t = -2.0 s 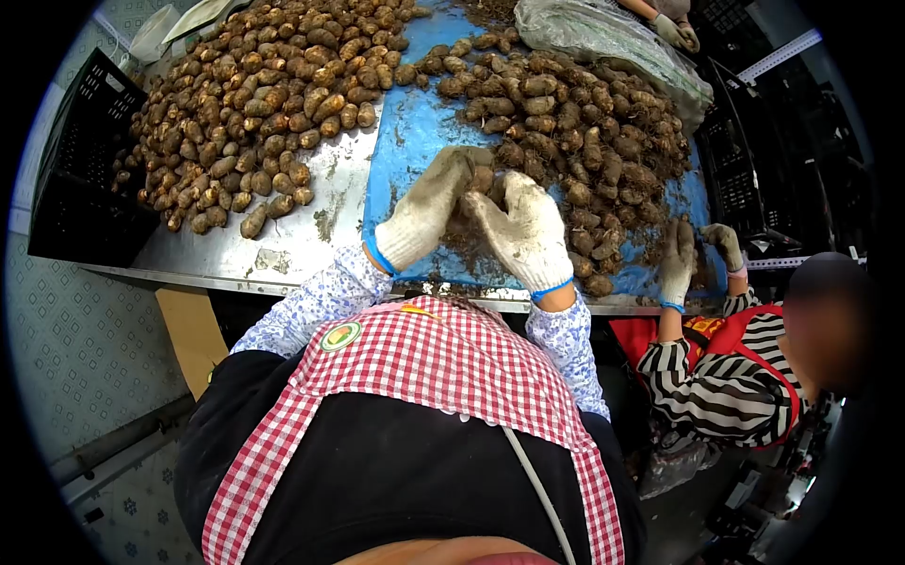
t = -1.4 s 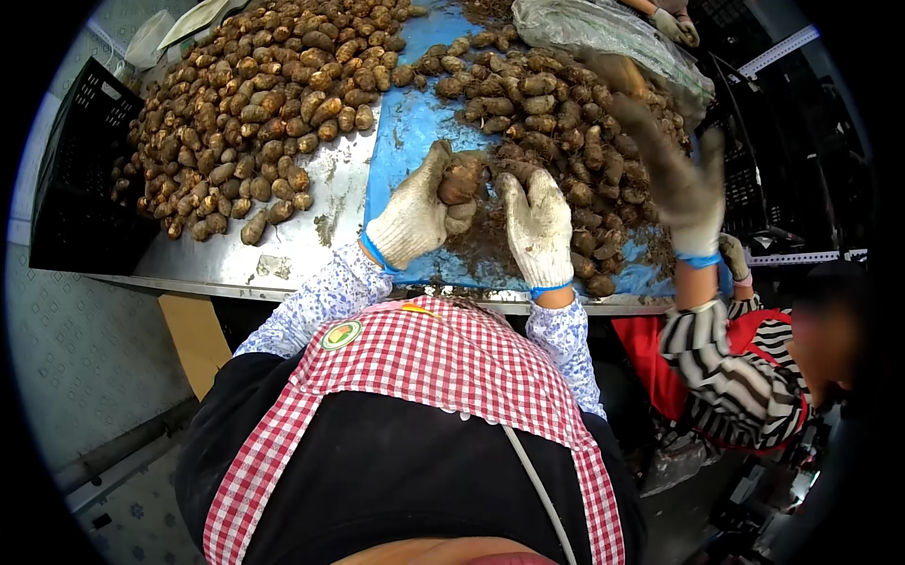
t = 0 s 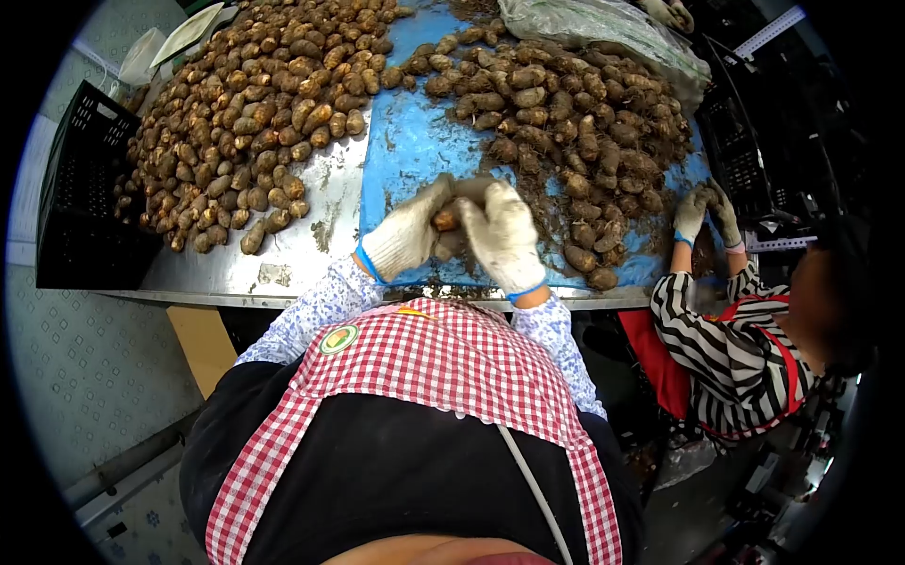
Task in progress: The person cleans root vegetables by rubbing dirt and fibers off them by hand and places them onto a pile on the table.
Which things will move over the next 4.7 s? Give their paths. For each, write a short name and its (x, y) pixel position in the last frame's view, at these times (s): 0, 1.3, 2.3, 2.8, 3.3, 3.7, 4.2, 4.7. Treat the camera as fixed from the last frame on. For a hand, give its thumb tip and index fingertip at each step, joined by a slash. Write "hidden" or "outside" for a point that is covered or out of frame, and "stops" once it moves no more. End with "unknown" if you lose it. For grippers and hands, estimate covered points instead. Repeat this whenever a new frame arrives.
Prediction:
brown taro root: (448, 216) (414, 189) hidden hidden hidden hidden hidden hidden
left hand: (436, 181)/(466, 195) (400, 175)/(431, 166) (447, 19)/(433, 10) (461, 101)/(447, 79) (411, 118)/(414, 100) (401, 145)/(398, 130) (436, 153)/(465, 129) (450, 159)/(457, 127)
right hand: (473, 196)/(479, 195) (489, 196)/(490, 198) (458, 225)/(465, 224) (437, 196)/(436, 190) (448, 217)/(448, 213) (447, 215)/(450, 216) (477, 170)/(484, 143) (490, 189)/(486, 180)

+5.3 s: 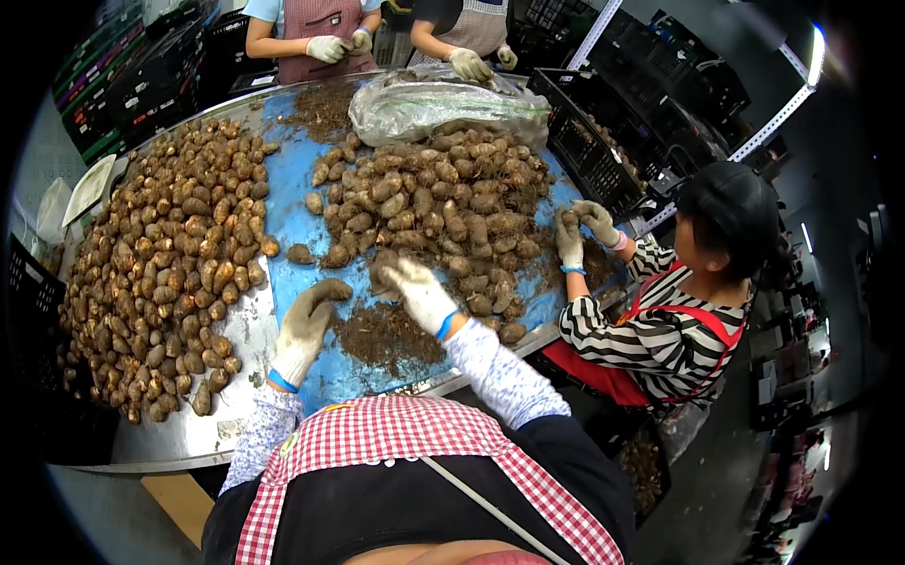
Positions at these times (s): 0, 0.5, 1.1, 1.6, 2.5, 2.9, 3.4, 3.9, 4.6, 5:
left hand: (324, 303)/(331, 284) (337, 252)/(344, 253) (378, 276)/(377, 253) (363, 279)/(362, 261) (339, 297)/(330, 288) (332, 293)/(350, 288) (364, 334)/(348, 286) (350, 340)/(346, 297) (338, 298)/(346, 289) (337, 292)/(365, 291)
right hand: (393, 268)/(383, 256) (352, 328)/(351, 297) (386, 271)/(360, 260) (369, 319)/(365, 297) (395, 319)/(390, 308) (343, 320)/(344, 279) (359, 303)/(352, 294) (385, 288)/(378, 274) (354, 319)/(363, 310) (390, 296)/(385, 292)

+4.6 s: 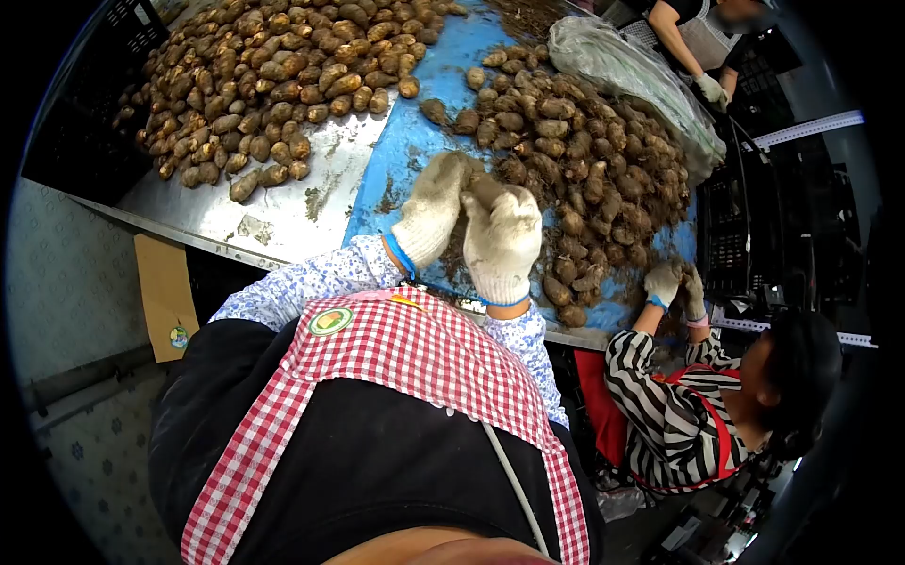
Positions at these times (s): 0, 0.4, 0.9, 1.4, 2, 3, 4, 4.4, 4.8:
oblong taro root with pale tip: (475, 184) (473, 191) (473, 199) (484, 182) (482, 172) (466, 154) (483, 178) (471, 185) (473, 172)
left hand: (464, 167)/(476, 164) (462, 162)/(490, 180) (471, 155)/(490, 175) (472, 164)/(493, 162) (463, 173)/(485, 154) (441, 158)/(460, 142) (463, 180)/(475, 162) (448, 171)/(470, 172) (455, 170)/(476, 164)
right hand: (470, 196)/(487, 194) (518, 200)/(514, 194) (492, 197)/(497, 182) (501, 203)/(498, 208) (495, 199)/(511, 185) (492, 208)/(494, 221) (473, 212)/(474, 208) (474, 211)/(483, 224) (515, 198)/(512, 185)

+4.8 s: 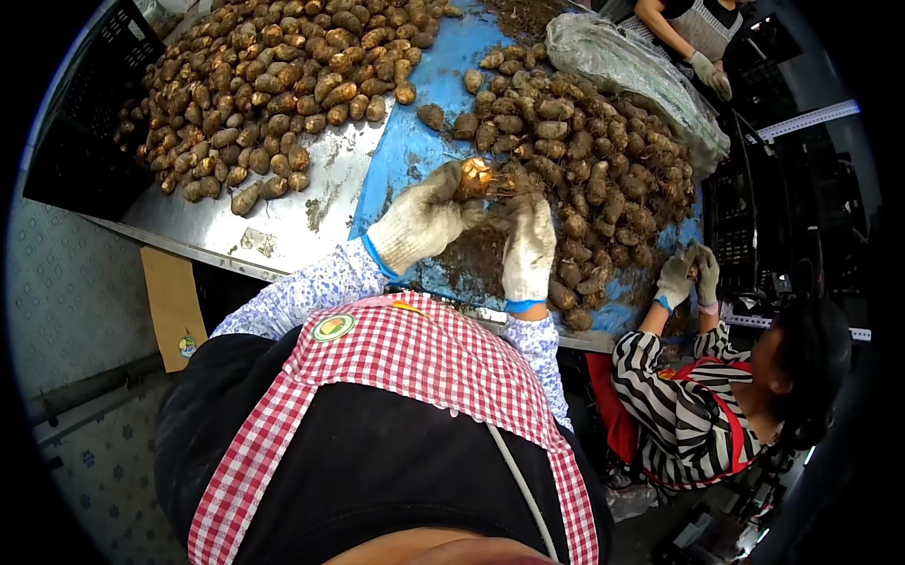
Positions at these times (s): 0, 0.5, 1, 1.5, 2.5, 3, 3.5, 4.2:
oblong taro root with pale tip: (474, 179) (471, 184) (478, 187) (472, 199) (476, 193) (489, 188) (487, 202) (478, 216)
left hand: (455, 178)/(476, 171) (463, 201)/(471, 184) (454, 172)/(482, 161) (458, 193)/(476, 178) (470, 192)/(479, 178) (470, 194)/(481, 167) (477, 227)/(484, 170) (487, 243)/(483, 164)
right hand: (517, 205)/(514, 192) (516, 198)/(519, 191) (514, 197)/(523, 183) (485, 196)/(493, 190) (468, 217)/(468, 214) (487, 201)/(500, 179) (536, 197)/(522, 184) (502, 202)/(509, 201)

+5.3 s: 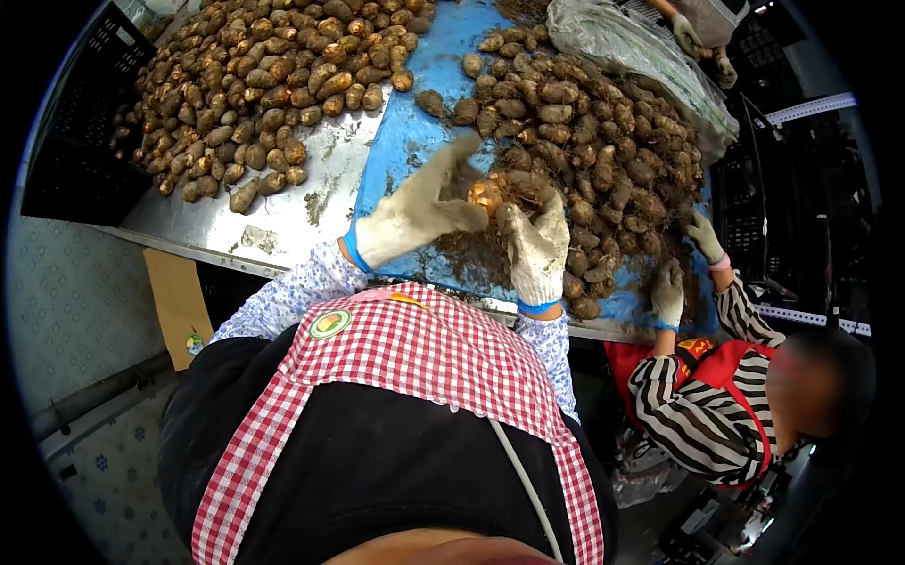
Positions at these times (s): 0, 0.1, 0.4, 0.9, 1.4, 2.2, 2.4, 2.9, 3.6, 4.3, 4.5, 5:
oblong taro root with pale tip: (488, 195) (480, 190) (486, 190) (484, 189) (483, 186) (483, 195) (486, 193) (476, 182) (475, 173) (396, 42) hidden hidden
dark hairy taro root: (431, 103) (431, 103) (431, 103) (431, 103) (431, 103) (431, 103) (431, 103) (431, 103) (431, 103) (431, 103) (439, 102) (468, 167)
left hand: (481, 211)/(475, 148) (474, 219)/(484, 185) (474, 193)/(492, 166) (484, 194)/(499, 174) (478, 216)/(487, 157) (475, 165)/(489, 161) (482, 199)/(495, 172) (476, 187)/(480, 165) (455, 174)/(471, 145) (401, 53)/(403, 31) (419, 90)/(453, 77) (457, 147)/(479, 149)
right hand: (503, 205)/(514, 178) (502, 209)/(513, 181) (513, 190)/(522, 174) (500, 191)/(509, 179) (518, 194)/(527, 163) (499, 205)/(520, 178) (512, 203)/(525, 178) (508, 190)/(515, 189) (505, 188)/(510, 203) (492, 213)/(510, 223) (499, 208)/(514, 213) (472, 175)/(497, 138)

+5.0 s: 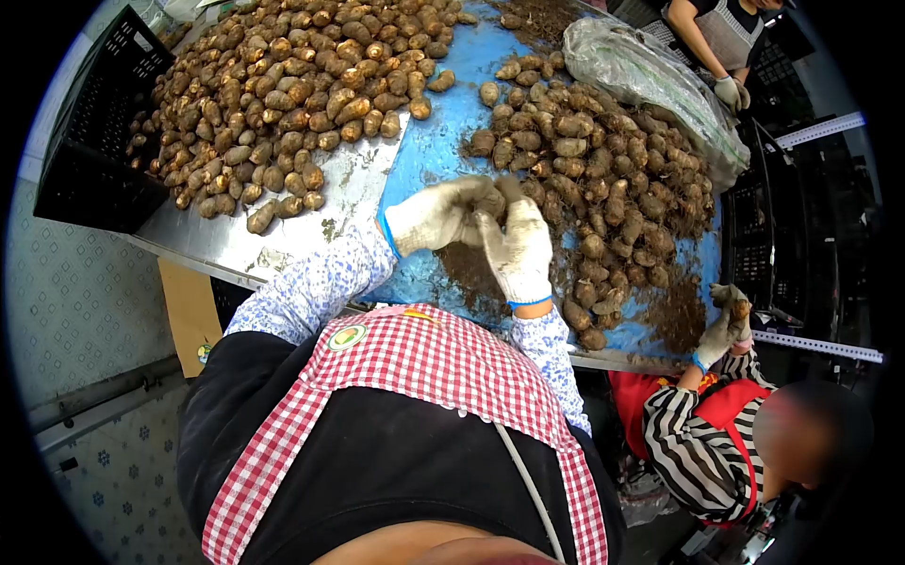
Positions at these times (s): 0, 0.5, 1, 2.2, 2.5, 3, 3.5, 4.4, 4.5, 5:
dark hairy taro root: (484, 206) (492, 211) (501, 216) (516, 210) (506, 196) (506, 212) (514, 226) (489, 222) (490, 224) (478, 212)
left hand: (474, 186)/(495, 189) (509, 208)/(510, 200) (492, 186)/(504, 193) (497, 216)/(508, 190) (491, 224)/(500, 183) (499, 225)/(512, 187) (485, 233)/(511, 199) (474, 195)/(494, 198) (476, 199)/(495, 197) (460, 187)/(488, 184)
right hand: (488, 214)/(513, 179) (515, 223)/(518, 211) (513, 220)/(523, 207) (521, 230)/(540, 215) (508, 245)/(507, 237) (510, 227)/(517, 239) (530, 233)/(540, 207) (529, 222)/(527, 220) (511, 231)/(510, 238) (520, 218)/(528, 205)

